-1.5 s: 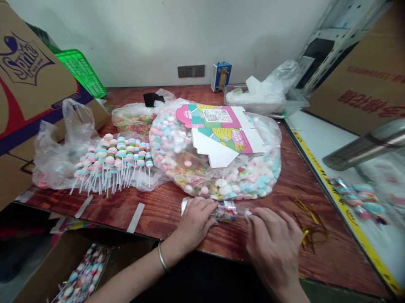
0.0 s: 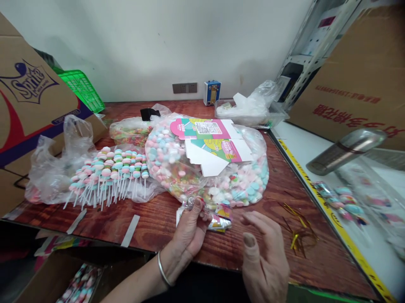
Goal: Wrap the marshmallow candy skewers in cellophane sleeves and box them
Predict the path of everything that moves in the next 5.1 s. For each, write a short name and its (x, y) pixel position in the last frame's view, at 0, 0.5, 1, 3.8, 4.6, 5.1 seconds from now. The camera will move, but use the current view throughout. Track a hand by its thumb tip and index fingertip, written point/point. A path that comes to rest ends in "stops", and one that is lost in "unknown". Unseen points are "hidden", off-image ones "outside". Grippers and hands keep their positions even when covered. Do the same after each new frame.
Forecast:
printed cellophane sleeve: (205, 210) (220, 219) (143, 204) (210, 205) (216, 210) (216, 207)
marshmallow candy skewer: hidden hidden hidden (225, 231) (219, 218) (216, 208)
left hand: (200, 199)/(200, 205) (210, 206)/(211, 206) (136, 195)/(137, 199) (220, 195)/(217, 201) (223, 197)/(225, 200) (223, 196)/(226, 197)
right hand: (246, 232)/(244, 215) (225, 223)/(222, 215) (156, 198)/(155, 192) (242, 264)/(234, 274) (236, 242)/(231, 263) (241, 246)/(231, 245)

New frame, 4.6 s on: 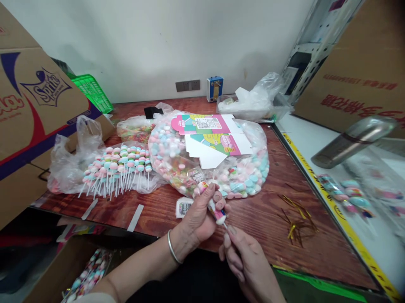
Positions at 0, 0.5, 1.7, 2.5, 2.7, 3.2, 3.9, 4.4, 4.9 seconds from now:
printed cellophane sleeve: (209, 197) (211, 195) (221, 195) (226, 194) (231, 196) (226, 194) (224, 190) (245, 188) (221, 201)
marshmallow candy skewer: (213, 205) (211, 196) (222, 196) (227, 196) (231, 198) (227, 196) (224, 191) (243, 188) (221, 198)
gold twist tie: hidden hidden hidden hidden hidden hidden (304, 186) (247, 193) (223, 193)
left hand: (216, 185)/(218, 188) (216, 184)/(221, 186) (236, 214)/(239, 226) (240, 217)/(243, 218) (240, 221)/(243, 228) (238, 215)/(241, 212) (226, 200)/(226, 201) (224, 190)/(232, 188) (220, 191)/(225, 190)
right hand: (228, 225)/(224, 245) (233, 229)/(225, 230) (234, 222)/(225, 223) (238, 215)/(235, 222) (237, 219)/(235, 232) (238, 222)/(233, 232) (308, 190)/(303, 188) (263, 196)/(259, 200) (227, 197)/(226, 198)

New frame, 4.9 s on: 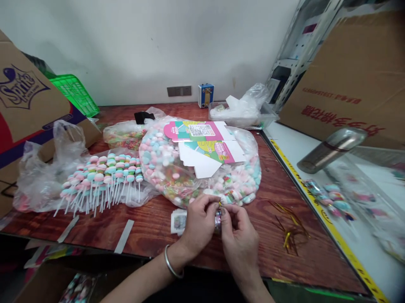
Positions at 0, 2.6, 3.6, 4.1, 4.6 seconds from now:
printed cellophane sleeve: hidden (192, 222) (225, 217) (207, 217) (208, 232)
right hand: (224, 210)/(224, 210) (209, 221)/(208, 219) (236, 230)/(232, 225) (222, 228)/(229, 213) (224, 233)/(224, 226)

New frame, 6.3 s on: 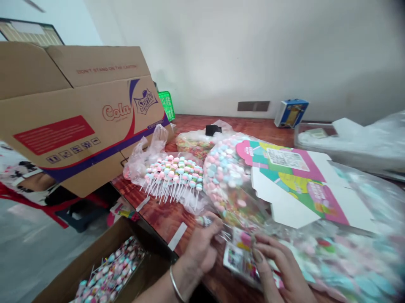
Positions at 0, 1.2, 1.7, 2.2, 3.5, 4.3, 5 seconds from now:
printed cellophane sleeve: (228, 232) (205, 215) (222, 233) (252, 245) (273, 257) (287, 288) (275, 255)
marshmallow candy skewer: hidden hidden hidden (276, 289) (277, 266) (284, 280) (275, 255)
left hand: (221, 220)/(213, 224) (203, 208)/(200, 210) (224, 221)/(218, 215) (264, 232)/(261, 237) (283, 245)/(288, 247) (276, 238)/(288, 261) (314, 280)/(331, 289)

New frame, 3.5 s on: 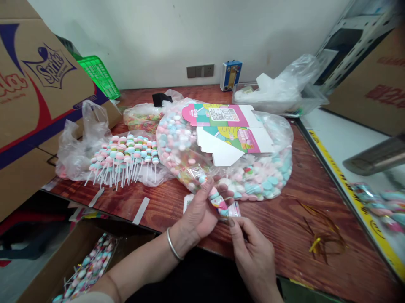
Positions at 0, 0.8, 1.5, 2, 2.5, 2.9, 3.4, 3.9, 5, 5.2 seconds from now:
printed cellophane sleeve: (211, 192) (221, 208) (213, 190) (231, 193) (237, 189) (253, 204) (239, 185) (236, 183) (268, 200) (268, 189)
marshmallow candy skewer: (214, 196) (218, 203) (213, 190) (232, 195) (238, 192) (253, 204) (239, 185) (235, 184) (267, 200) (266, 191)
gold twist tie: hidden hidden hidden hidden hidden hidden hidden (296, 231) (247, 207) (247, 203)
left hand: (215, 180)/(220, 181) (212, 177)/(221, 190) (234, 194)/(244, 195) (250, 216)/(256, 215) (249, 216)/(251, 224) (246, 212)/(246, 218) (233, 197)/(230, 204) (230, 196)/(228, 203) (244, 203)/(250, 200) (251, 201)/(250, 202)
right hand: (230, 220)/(226, 226) (230, 217)/(226, 234) (231, 220)/(239, 202) (246, 221)/(238, 227) (278, 238)/(270, 246) (313, 228)/(309, 225) (319, 229)/(312, 223) (311, 242)/(298, 232) (252, 213)/(250, 214) (253, 207)/(255, 201)

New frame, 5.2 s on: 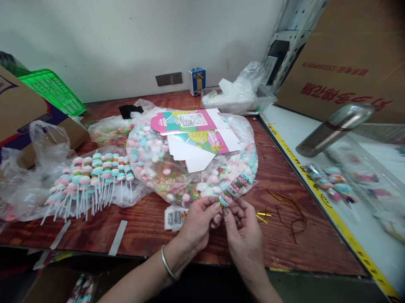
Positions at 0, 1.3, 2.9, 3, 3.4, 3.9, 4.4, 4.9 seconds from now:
printed cellophane sleeve: (237, 188) (236, 191) outside hidden hidden hidden hidden hidden
marshmallow candy skewer: (235, 189) (235, 191) outside hidden hidden hidden hidden hidden
printed cellophane sleeve: hidden hidden (186, 217) (186, 217) (197, 213) (222, 205) (218, 215) (199, 211)
left hand: (223, 203)/(224, 204) (223, 207)/(231, 204) outside unknown
right hand: (227, 208)/(228, 201) (225, 208)/(225, 214) (207, 215)/(204, 212) (206, 215)/(203, 216) (206, 220)/(201, 216) (243, 229)/(240, 219) (232, 220)/(230, 215) (237, 225)/(230, 216)

